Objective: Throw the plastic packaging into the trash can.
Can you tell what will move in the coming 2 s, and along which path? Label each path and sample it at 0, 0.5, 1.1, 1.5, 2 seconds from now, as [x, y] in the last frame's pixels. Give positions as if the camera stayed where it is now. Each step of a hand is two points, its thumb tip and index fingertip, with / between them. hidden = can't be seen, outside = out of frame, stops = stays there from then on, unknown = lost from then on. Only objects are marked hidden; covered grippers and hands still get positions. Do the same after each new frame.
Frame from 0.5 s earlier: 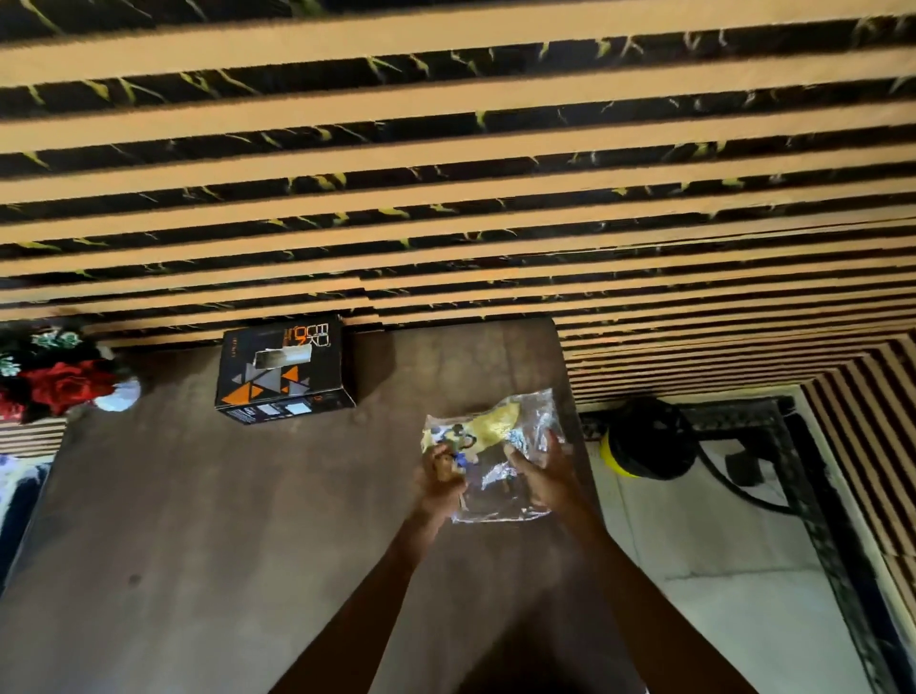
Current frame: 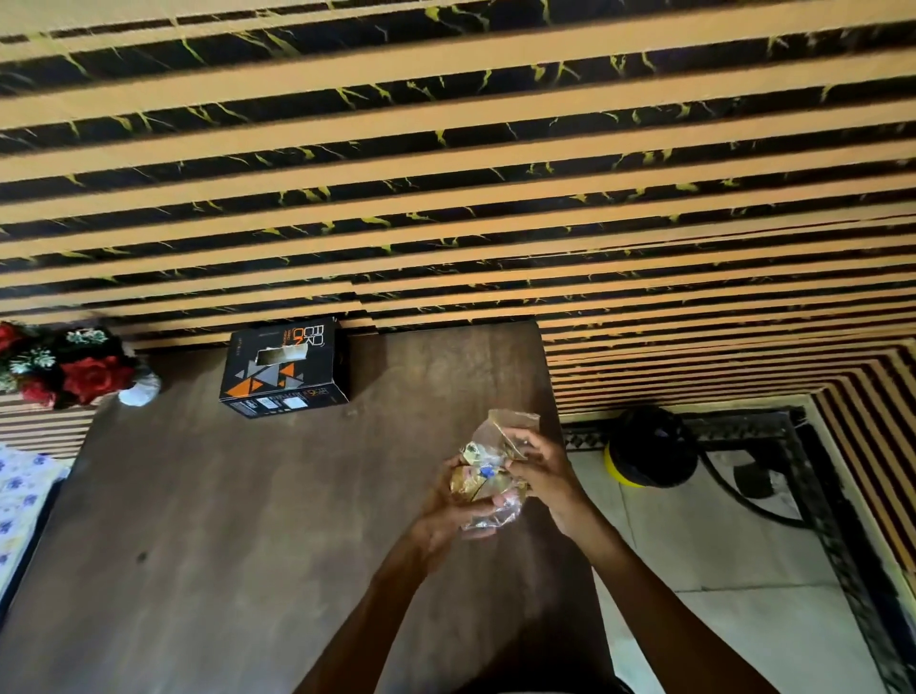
clear plastic packaging with yellow label: [491, 474] [623, 458] [784, 400] [691, 423] [651, 442]
left hand: [503, 517]/[479, 468] [605, 488]/[603, 444] [793, 434]/[769, 407] [698, 439]/[682, 433] [652, 460]/[639, 438]
right hand: [505, 469]/[500, 436] [618, 499]/[643, 438] [786, 417]/[782, 411] [709, 434]/[715, 433] [667, 452]/[662, 454]

